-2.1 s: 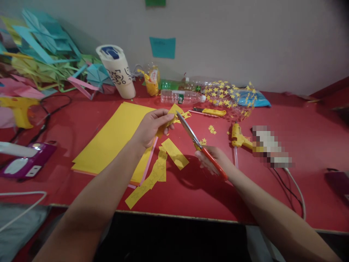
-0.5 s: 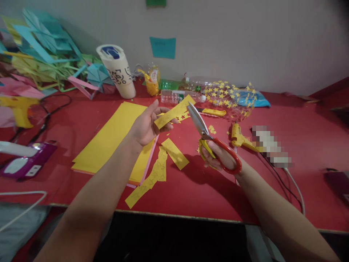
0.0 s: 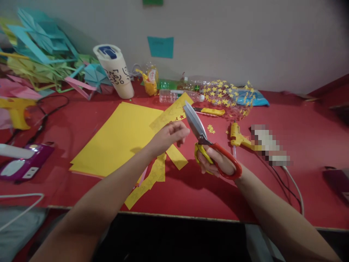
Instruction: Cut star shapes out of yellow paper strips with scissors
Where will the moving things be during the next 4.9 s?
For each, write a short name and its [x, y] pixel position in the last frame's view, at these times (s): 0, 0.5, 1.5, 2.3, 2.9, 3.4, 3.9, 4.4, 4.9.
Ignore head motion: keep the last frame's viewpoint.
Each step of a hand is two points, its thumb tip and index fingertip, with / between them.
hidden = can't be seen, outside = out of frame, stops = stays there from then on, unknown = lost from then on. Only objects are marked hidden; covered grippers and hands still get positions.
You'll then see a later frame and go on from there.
red-handled scissors: [203, 141] [198, 146] [198, 147] [198, 147] [198, 146] [198, 145] [195, 148] stops
yellow paper strip with star outlines: [172, 113] [158, 116] [158, 117] [158, 117] [158, 116] [164, 115] [167, 125] stops
left hand: [191, 131]/[185, 138] [168, 113]/[170, 127] [169, 117]/[172, 128] [169, 116]/[171, 127] [168, 116]/[170, 126] [167, 116]/[172, 126] [177, 118]/[178, 134] [179, 122]/[179, 137] [178, 122]/[178, 135]
right hand: [205, 148]/[205, 164] [190, 157]/[201, 164] [190, 159]/[202, 164] [188, 156]/[202, 163] [188, 156]/[203, 163] [190, 155]/[202, 163] [193, 154]/[198, 167] stops

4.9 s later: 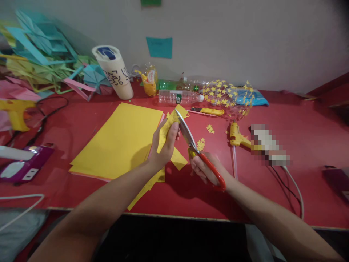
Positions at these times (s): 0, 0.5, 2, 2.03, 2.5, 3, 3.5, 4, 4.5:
yellow paper strip with star outlines: [168, 125] [167, 124] [160, 94] [160, 94] [161, 94] [161, 94] [161, 94] [153, 106] [153, 117]
left hand: [177, 123]/[177, 136] [176, 121]/[177, 135] [166, 113]/[166, 118] [166, 113]/[166, 119] [167, 114]/[167, 119] [167, 114]/[167, 119] [167, 113]/[166, 119] [170, 117]/[172, 119] [173, 121]/[177, 123]

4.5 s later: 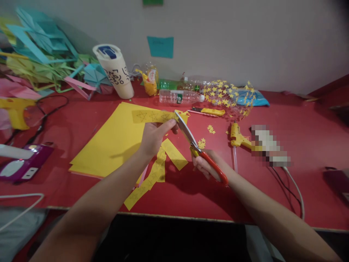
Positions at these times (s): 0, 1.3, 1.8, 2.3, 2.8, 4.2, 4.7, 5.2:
yellow paper strip with star outlines: [154, 116] [157, 101] [170, 95] [184, 95] [187, 100] [188, 106] [179, 94] [173, 94]
left hand: [174, 121]/[177, 123] [171, 117]/[172, 120] [169, 114]/[170, 120] [169, 114]/[168, 121] [170, 116]/[170, 123] [167, 116]/[167, 120] [173, 120]/[171, 125] [174, 120]/[173, 125]

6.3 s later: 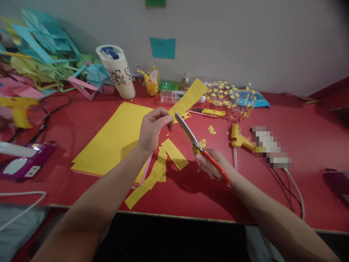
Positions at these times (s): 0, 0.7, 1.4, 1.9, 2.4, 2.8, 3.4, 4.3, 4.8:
yellow paper strip with star outlines: [188, 100] [190, 122] [191, 125] [189, 125] [189, 126] [188, 124] [197, 113] [197, 113] [192, 112]

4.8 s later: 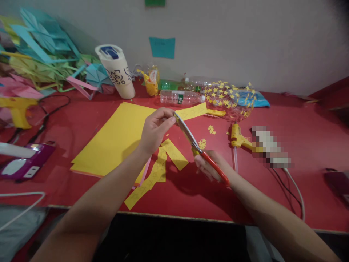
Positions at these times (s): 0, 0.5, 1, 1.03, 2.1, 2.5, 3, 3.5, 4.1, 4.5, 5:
red-handled scissors: [197, 148] [203, 142] [207, 139] [207, 139] [204, 140] [210, 135] [212, 135] [214, 135] [201, 144] [200, 145] [198, 147]
yellow paper strip with star outlines: [191, 112] [187, 169] [187, 169] [187, 169] [190, 154] [198, 145] [196, 142] [190, 155] [172, 115] [168, 112] [173, 119]
small yellow paper star: hidden [177, 119] [196, 148] [196, 148] hidden hidden hidden hidden hidden hidden hidden
left hand: [175, 119]/[176, 122] [176, 118]/[175, 122] [197, 149]/[195, 151] [197, 148]/[195, 150] [192, 135]/[186, 140] [186, 126]/[185, 132] [198, 147]/[194, 146] [194, 150]/[188, 152] [172, 114]/[172, 118] [171, 112]/[169, 115] [175, 117]/[174, 119]
right hand: [187, 159]/[201, 166] [192, 152]/[203, 160] [195, 149]/[201, 152] [197, 149]/[201, 152] [193, 150]/[204, 157] [197, 148]/[209, 154] [197, 148]/[206, 154] [200, 147]/[204, 151] [191, 153]/[202, 159] [190, 154]/[202, 160] [190, 156]/[203, 162]

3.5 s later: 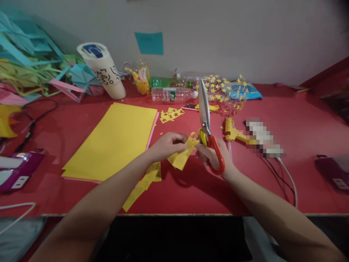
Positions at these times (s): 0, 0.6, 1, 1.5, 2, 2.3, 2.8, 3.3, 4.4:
red-handled scissors: [207, 131] [194, 140] [193, 142] [192, 144] stops
yellow paper strip with star outlines: [184, 153] [162, 114] [158, 111] [164, 117] [163, 117] [163, 117] [163, 117] [163, 118] [170, 120]
left hand: [188, 148]/[182, 150] [163, 112]/[163, 116] [161, 111]/[159, 113] [166, 115]/[165, 117] [166, 114]/[165, 118] [166, 114]/[165, 117] [166, 115]/[166, 117] [165, 114]/[166, 119] [170, 119]/[169, 120]
right hand: [193, 144]/[198, 147] [184, 150]/[197, 155] [184, 152]/[196, 157] [183, 154]/[197, 159] [183, 154]/[196, 159] [183, 153]/[196, 160] [184, 152]/[196, 160] [184, 153]/[196, 159] [183, 152]/[192, 162]

